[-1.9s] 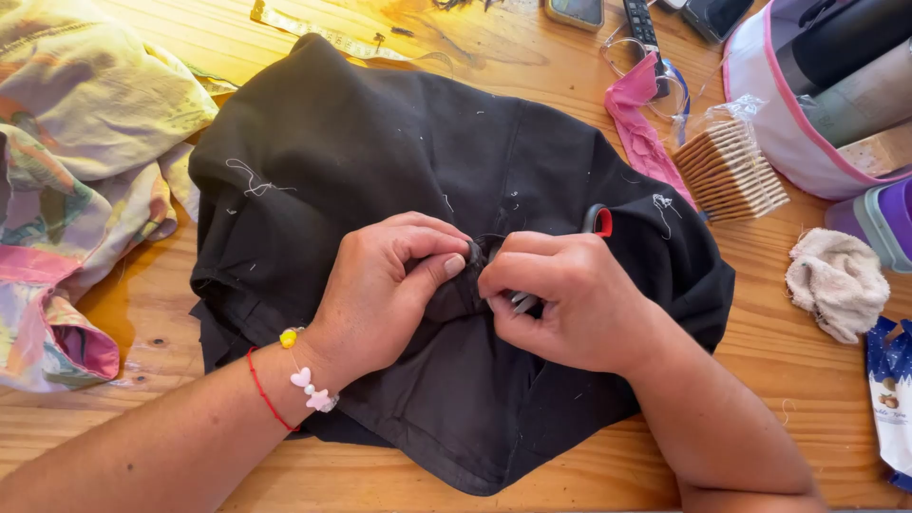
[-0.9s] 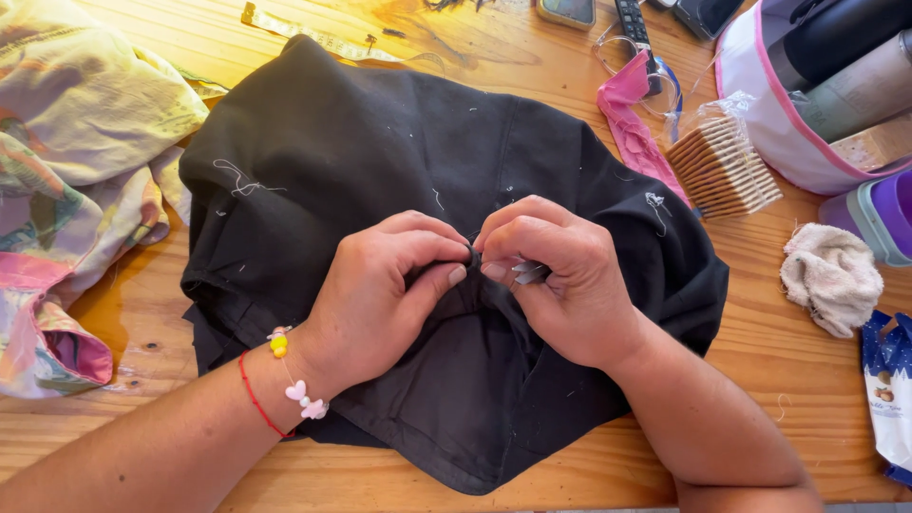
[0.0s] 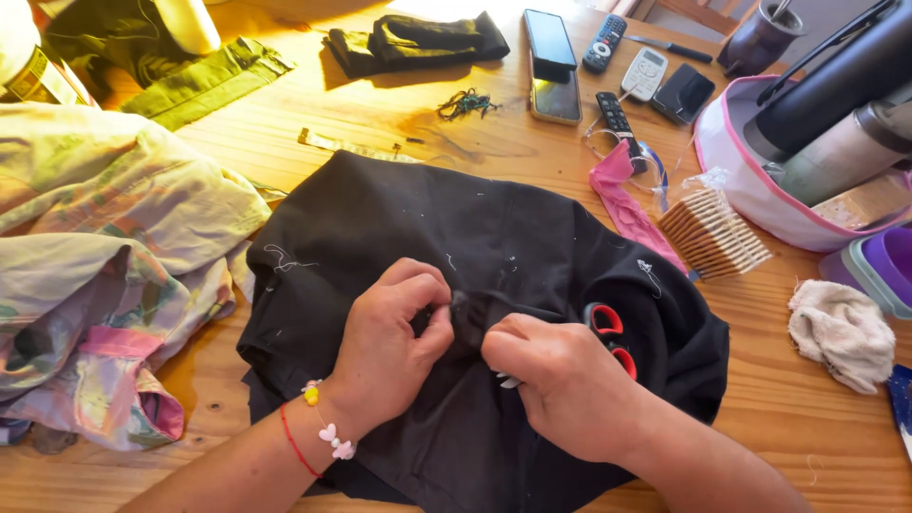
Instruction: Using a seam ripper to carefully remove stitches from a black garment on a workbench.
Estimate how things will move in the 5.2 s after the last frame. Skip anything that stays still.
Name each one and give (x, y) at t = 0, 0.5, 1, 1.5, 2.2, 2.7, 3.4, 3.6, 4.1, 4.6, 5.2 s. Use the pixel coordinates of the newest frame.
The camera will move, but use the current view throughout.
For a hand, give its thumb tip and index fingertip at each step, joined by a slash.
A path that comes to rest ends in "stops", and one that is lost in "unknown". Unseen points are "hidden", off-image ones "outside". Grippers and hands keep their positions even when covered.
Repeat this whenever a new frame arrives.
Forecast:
red and black scissors: (577, 353) (569, 322) (563, 333) (559, 331) (557, 326) (533, 307) (560, 324) (551, 324) (561, 322) (577, 319) (613, 356)
left hand: (443, 307)/(442, 316) (447, 305)/(459, 311) (443, 312)/(454, 318) (455, 330)/(461, 332) (467, 342)/(469, 332) (462, 332)/(458, 329) (466, 334)/(468, 333) (465, 332)/(467, 332) (462, 343)/(470, 337) (469, 334)/(461, 322) (466, 325)/(457, 320)
right hand: (526, 349)/(494, 371) (481, 324)/(483, 309) (468, 323)/(478, 327) (476, 328)/(485, 338) (481, 327)/(493, 340) (491, 304)/(499, 316) (480, 332)/(486, 337) (487, 330)/(489, 335) (489, 319)/(494, 329) (502, 315)/(492, 273) (510, 326)/(508, 326)

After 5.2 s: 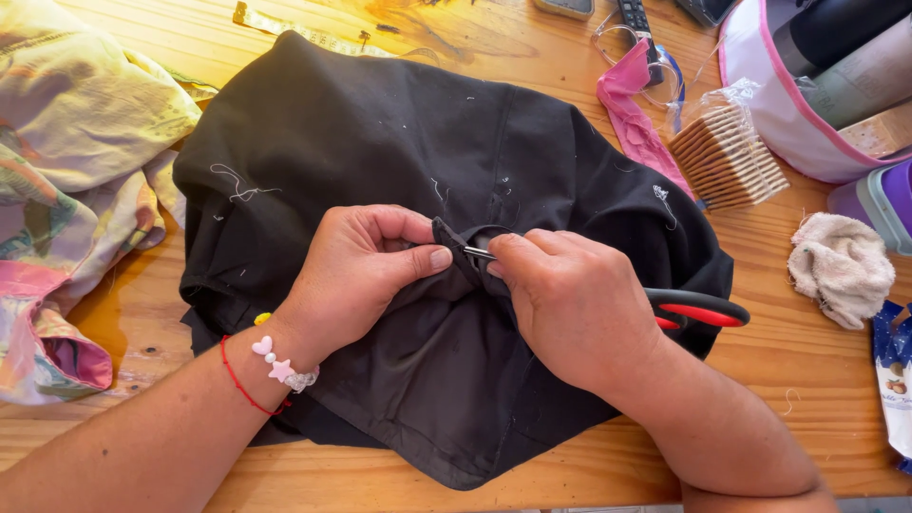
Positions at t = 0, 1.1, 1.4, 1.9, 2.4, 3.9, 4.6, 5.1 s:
red and black scissors: (620, 292) (622, 300) (619, 300) (609, 301) (609, 302) (545, 240) (692, 228) (682, 239)
left hand: (451, 255)/(440, 249) (458, 265)/(445, 258) (461, 268)/(446, 261) (462, 272)/(449, 265) (465, 275)/(450, 269) (456, 286)/(463, 284) (414, 210)/(421, 161) (437, 245)/(446, 179)
right hand: (503, 257)/(500, 257) (502, 256)/(501, 264) (499, 259)/(498, 262) (491, 252)/(492, 259) (498, 256)/(487, 249) (509, 238)/(507, 252) (603, 215)/(585, 191) (591, 206)/(589, 142)

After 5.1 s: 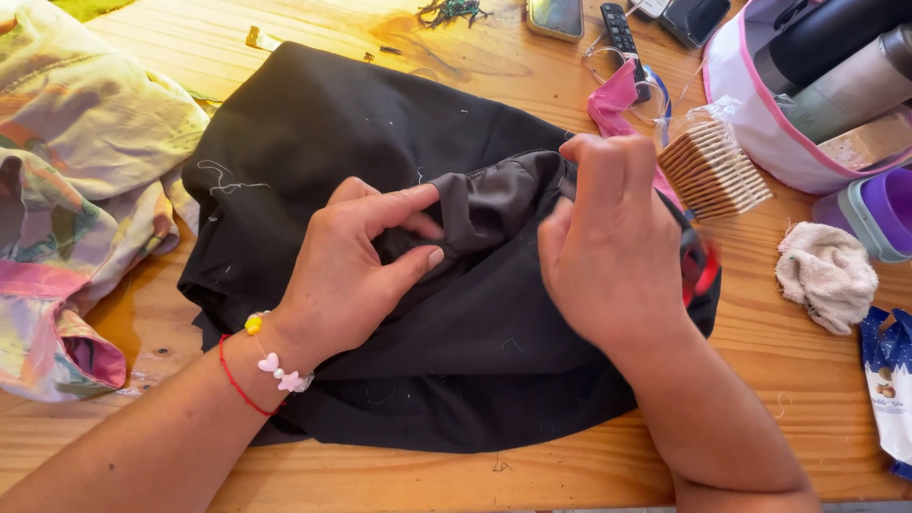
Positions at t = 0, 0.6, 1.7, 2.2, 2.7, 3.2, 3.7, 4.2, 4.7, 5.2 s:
black garment: (456, 249) (451, 248) (448, 249) (450, 253) (441, 253) (464, 260) (493, 222) (491, 218) (491, 208) (488, 206)
red and black scissors: (663, 242) (604, 280) (598, 286) (606, 289) (587, 272) (640, 271) (662, 230) (528, 251) (577, 244) (618, 265)
left hand: (435, 250)/(442, 189) (438, 268)/(451, 209) (435, 280)/(455, 209) (451, 294)/(458, 190) (337, 188)/(378, 210) (439, 226)/(415, 248) (430, 225)/(439, 238) (466, 277)/(433, 239) (446, 278)/(484, 242) (459, 287)/(477, 217)
right hand: (578, 213)/(575, 154) (492, 252)/(499, 273) (473, 254)/(492, 272) (486, 261)/(519, 275) (471, 274)/(473, 253) (511, 252)/(537, 213) (562, 209)/(564, 194) (497, 250)/(485, 244) (497, 217)/(492, 208) (547, 250)/(502, 226)

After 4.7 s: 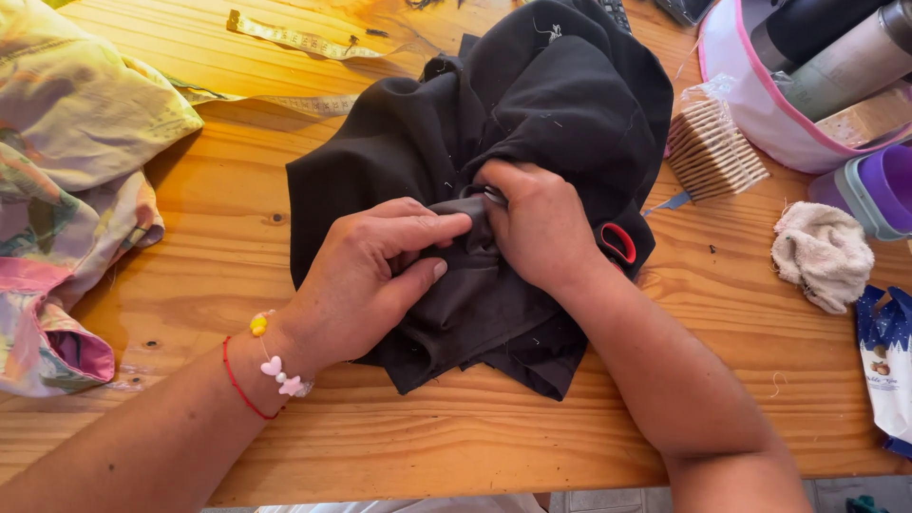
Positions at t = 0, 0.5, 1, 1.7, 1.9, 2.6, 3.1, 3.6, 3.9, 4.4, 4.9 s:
red and black scissors: (570, 228) (611, 248) (630, 279) (635, 265) (564, 231) (551, 248) (564, 240) (651, 276) (636, 286) (631, 295) (631, 277)
left hand: (436, 265)/(474, 227) (450, 274)/(466, 202) (455, 278)/(484, 214) (452, 290)/(470, 180) (439, 296)/(481, 182) (473, 270)/(449, 276) (465, 276)/(468, 282) (455, 293)/(494, 226) (454, 300)/(494, 234) (455, 305)/(500, 251) (449, 312)/(491, 203)
right hand: (489, 202)/(483, 193) (538, 234)/(491, 210) (500, 254)/(530, 282) (526, 235)/(536, 241) (485, 247)/(508, 218) (496, 224)/(530, 253) (507, 216)/(523, 239) (551, 247)/(497, 217) (497, 262)/(530, 290) (495, 268)/(518, 290) (507, 253)/(513, 241)

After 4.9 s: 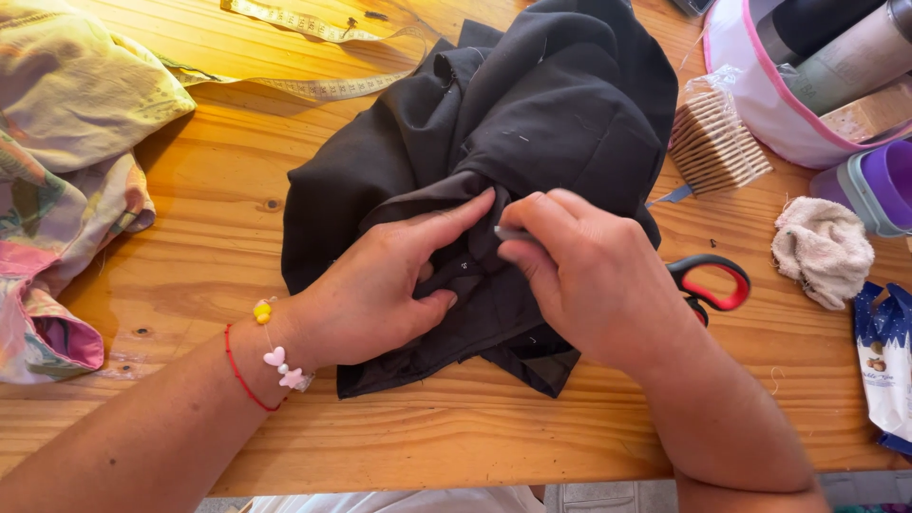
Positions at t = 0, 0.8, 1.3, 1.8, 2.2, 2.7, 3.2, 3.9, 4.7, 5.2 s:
red and black scissors: (634, 268) (562, 226) (539, 219) (575, 240) (638, 259) (639, 270) (607, 257) (566, 254) (535, 237) (532, 226)
left hand: (448, 301)/(493, 191) (485, 259)/(485, 251) (473, 257)/(484, 263) (465, 263)/(502, 249) (459, 272)/(496, 230) (452, 280)/(495, 219) (457, 279)/(489, 192) (386, 307)/(478, 240) (481, 267)/(438, 231) (454, 248)/(429, 265)
right hand: (508, 242)/(514, 230) (521, 215)/(531, 227) (506, 213)/(516, 224) (491, 211)/(518, 225) (596, 245)/(552, 139) (543, 241)/(542, 260) (525, 239)/(513, 230) (488, 277)/(470, 281) (476, 234)/(471, 239) (479, 224)/(486, 220)

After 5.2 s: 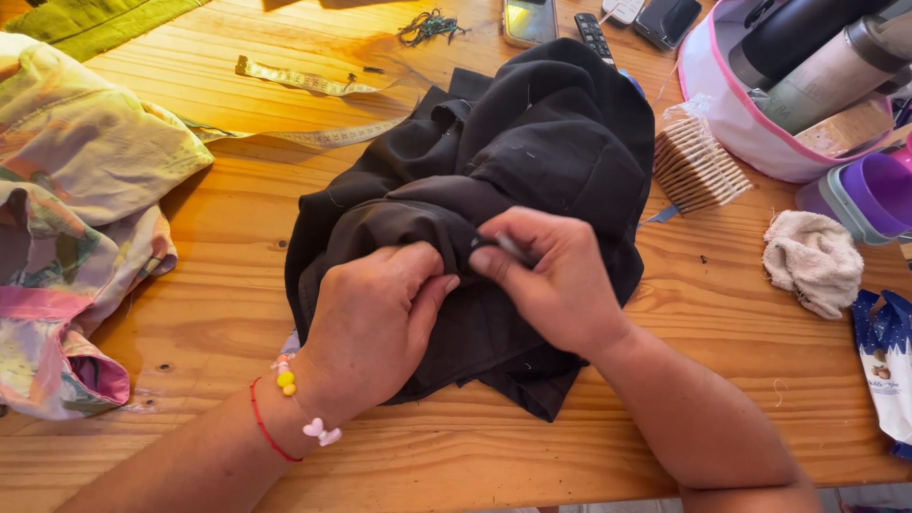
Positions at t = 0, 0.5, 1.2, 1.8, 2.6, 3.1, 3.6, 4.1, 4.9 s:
red and black scissors: (522, 254) (539, 228) (552, 278) (539, 248) (604, 303) (602, 303) (611, 312) (598, 306) (574, 215)
left hand: (450, 278)/(428, 294) (420, 296)/(430, 293) (455, 276)/(420, 306) (439, 275)/(442, 287) (451, 279)/(450, 280) (455, 280)/(448, 283) (459, 277)/(451, 283) (462, 282)/(454, 291) (458, 317)/(467, 327)
right hand: (472, 254)/(479, 250) (510, 225)/(489, 214) (449, 279)/(482, 277) (486, 253)/(481, 238) (495, 286)/(495, 286) (490, 279)/(511, 293) (495, 275)/(496, 271) (494, 277)/(485, 263) (532, 210)/(521, 204)

